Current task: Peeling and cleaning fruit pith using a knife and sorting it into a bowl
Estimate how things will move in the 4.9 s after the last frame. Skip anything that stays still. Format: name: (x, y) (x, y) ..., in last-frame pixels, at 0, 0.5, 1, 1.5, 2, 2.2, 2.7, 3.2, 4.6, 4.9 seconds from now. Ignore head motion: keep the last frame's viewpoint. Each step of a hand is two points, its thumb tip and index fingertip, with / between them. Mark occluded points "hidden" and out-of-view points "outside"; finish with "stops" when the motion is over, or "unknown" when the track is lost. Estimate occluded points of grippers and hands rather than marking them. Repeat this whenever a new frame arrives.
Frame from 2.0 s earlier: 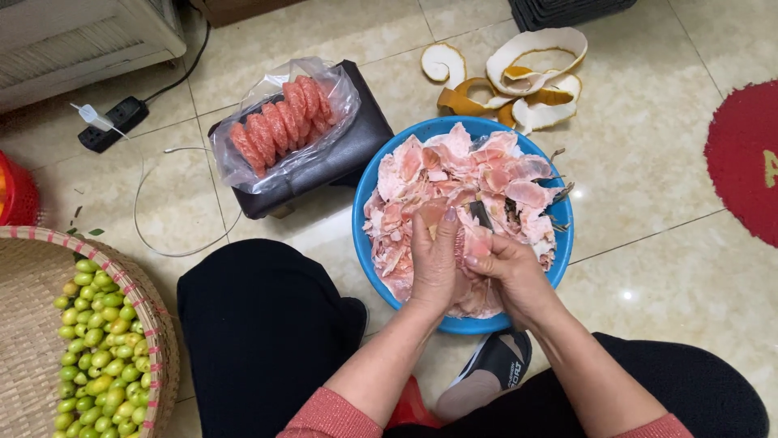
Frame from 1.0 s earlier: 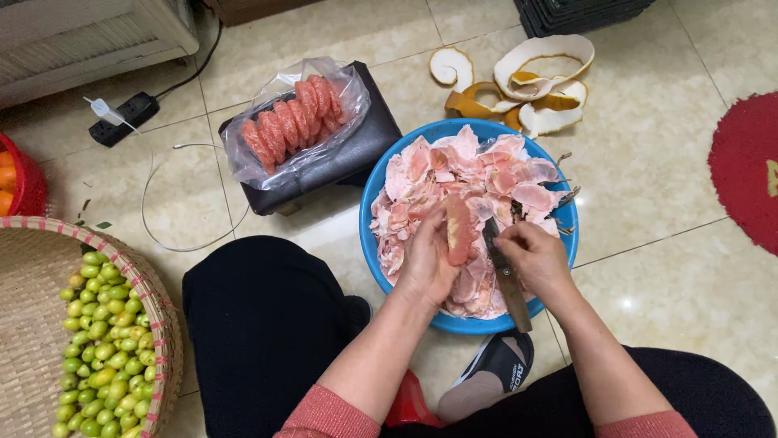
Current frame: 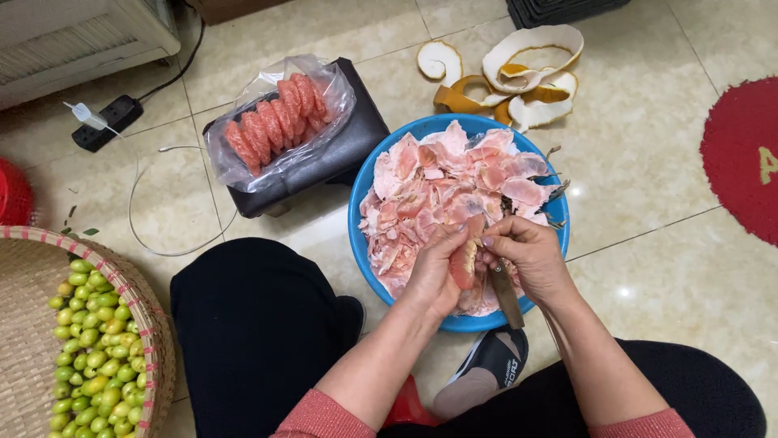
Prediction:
left hand: (462, 229)/(456, 234) (455, 217)/(448, 225) (456, 221)/(460, 218) (459, 224)/(465, 222) (451, 219)/(457, 213) (453, 220)/(461, 215) (449, 218)/(456, 215) (448, 218)/(453, 212) (446, 221)/(448, 210) (454, 223)/(452, 207)
right hand: (485, 242)/(486, 237) (476, 253)/(479, 251) (478, 245)/(479, 236) (480, 252)/(483, 242) (477, 250)/(478, 238) (478, 252)/(481, 239) (486, 247)/(487, 234) (487, 245)/(487, 229) (471, 257)/(473, 249) (472, 257)/(474, 247)

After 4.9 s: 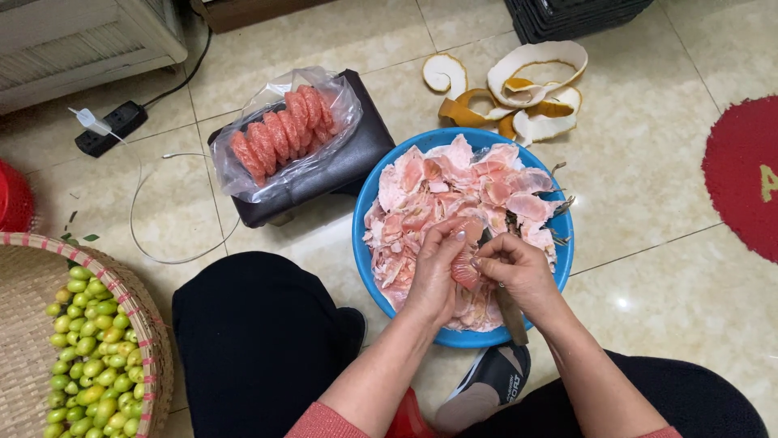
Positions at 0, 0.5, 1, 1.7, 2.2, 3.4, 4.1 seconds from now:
left hand: (461, 232)/(460, 217) (462, 236)/(460, 220) (459, 237)/(458, 224) (458, 236)/(456, 226) (455, 234)/(456, 224) (451, 221)/(457, 210) (443, 224)/(453, 223)

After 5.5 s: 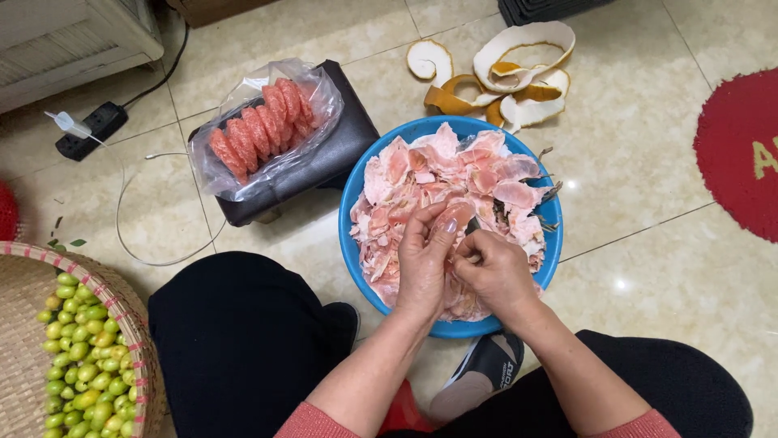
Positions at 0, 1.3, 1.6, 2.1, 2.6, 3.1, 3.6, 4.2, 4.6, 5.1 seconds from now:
knife with wooden handle: (474, 227) (494, 267) (497, 287) (474, 311) (460, 326) (463, 328) (479, 321) (509, 304) (566, 295) (489, 325)
peeled pink pomelo segment: (453, 229) (423, 247) (412, 245) (412, 239) (420, 236) (424, 228) (445, 231) (465, 263) (469, 269) (443, 264)
left hand: (456, 221)/(445, 201) (401, 211)/(413, 200) (389, 213)/(404, 214) (386, 205)/(406, 220) (395, 208)/(413, 212) (393, 201)/(411, 203) (418, 209)/(429, 207) (451, 211)/(454, 216) (461, 227)/(477, 217) (424, 217)/(450, 201)
right hand: (453, 263)/(461, 259) (489, 284)/(496, 236) (495, 286)/(500, 240) (469, 274)/(450, 276) (457, 338)/(463, 286) (454, 342)/(466, 287) (463, 331)/(480, 278) (506, 305)/(501, 255) (562, 250)/(565, 208) (478, 335)/(490, 270)

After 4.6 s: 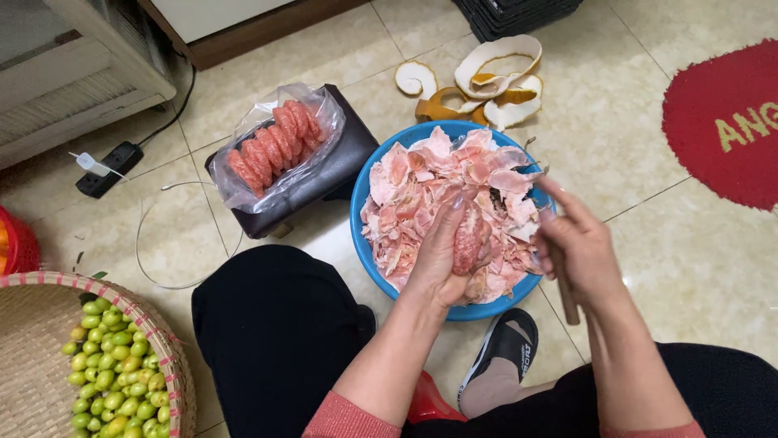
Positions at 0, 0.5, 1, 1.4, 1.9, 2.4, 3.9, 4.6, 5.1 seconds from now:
knife with wooden handle: (556, 247) (493, 281) (489, 253) (487, 278) (478, 257) (507, 244) (429, 249) (474, 247) (484, 242)
peeled pink pomelo segment: (468, 238) (444, 237) (458, 237) (448, 234) (447, 228) (452, 239) (388, 242) (334, 207) (262, 126)
left hand: (457, 200)/(469, 193) (423, 195)/(444, 181) (436, 203)/(451, 195) (420, 198)/(441, 179) (420, 205)/(439, 185) (436, 205)/(453, 189) (372, 213)/(387, 203) (315, 191)/(309, 176) (266, 119)/(248, 114)
right hand: (547, 212)/(544, 178) (484, 296)/(487, 239) (477, 267)/(481, 220) (479, 292)/(476, 246) (456, 267)/(456, 219) (515, 226)/(491, 192) (432, 253)/(421, 220) (469, 229)/(461, 233) (479, 236)/(470, 238)

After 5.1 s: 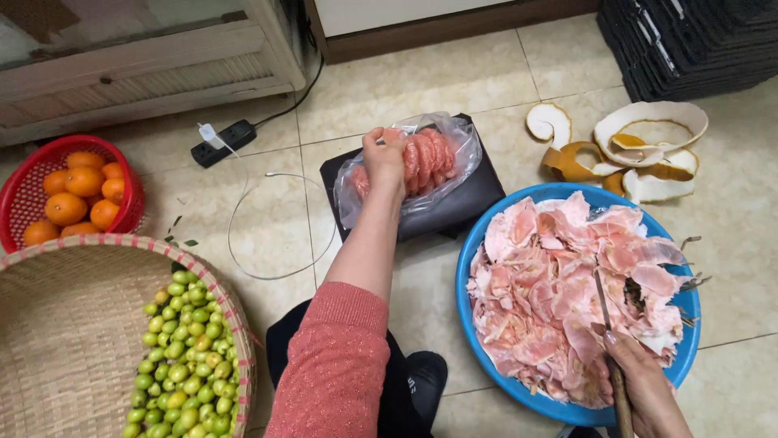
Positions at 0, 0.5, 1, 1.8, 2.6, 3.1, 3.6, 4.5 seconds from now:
knife with wooden handle: (611, 347) (600, 349) (681, 339) (659, 402) (676, 390) (710, 382) (690, 410) (735, 414)
pomelo segment with membrane: hidden hidden hidden hidden hidden (556, 296) (588, 316) (649, 388)
left hand: (403, 141)/(383, 130) (404, 141)/(393, 137) (422, 154)/(413, 131) (581, 369)/(579, 362) (568, 312)/(548, 300) (580, 304)/(566, 285) (575, 285)/(586, 287) (665, 360)/(669, 332)
right hand: (609, 339)/(593, 334) (599, 331)/(581, 329) (684, 331)/(665, 291) (652, 395)/(636, 363) (665, 390)/(653, 348) (706, 377)/(697, 336) (683, 418)/(682, 363) (742, 406)/(704, 355)

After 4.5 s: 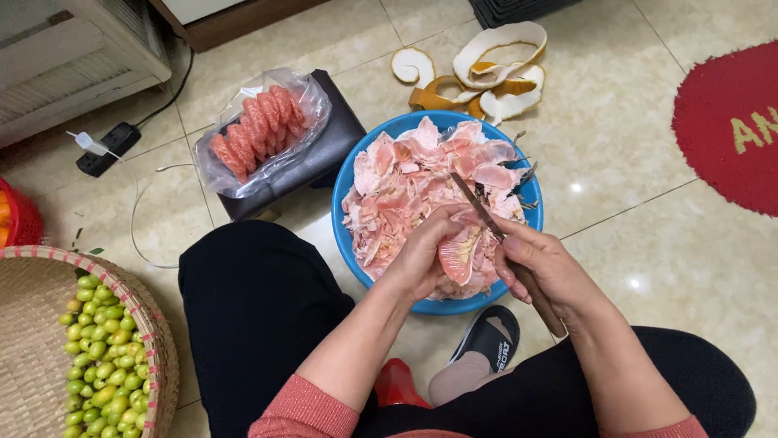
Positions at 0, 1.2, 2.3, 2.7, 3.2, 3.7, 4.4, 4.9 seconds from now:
knife with wooden handle: (508, 249) (502, 254) (516, 258) (509, 268) (502, 265) (513, 258) (509, 237) (489, 267)
pomelo segment with membrane: (459, 254) (452, 258) (450, 264) (447, 256) (449, 273) (452, 243) (452, 233) (459, 237)
left hand: (459, 226)/(471, 205) (458, 235)/(459, 216) (463, 244)/(474, 231) (463, 242)/(463, 227) (467, 270)/(470, 256) (444, 222)/(449, 222) (446, 232)/(448, 198) (455, 244)/(461, 219)
right hand: (506, 240)/(485, 212) (475, 268)/(481, 213) (524, 246)/(503, 222) (513, 261)/(487, 230) (502, 258)/(479, 232) (494, 227)/(492, 198) (504, 221)/(494, 191) (473, 254)/(468, 206)

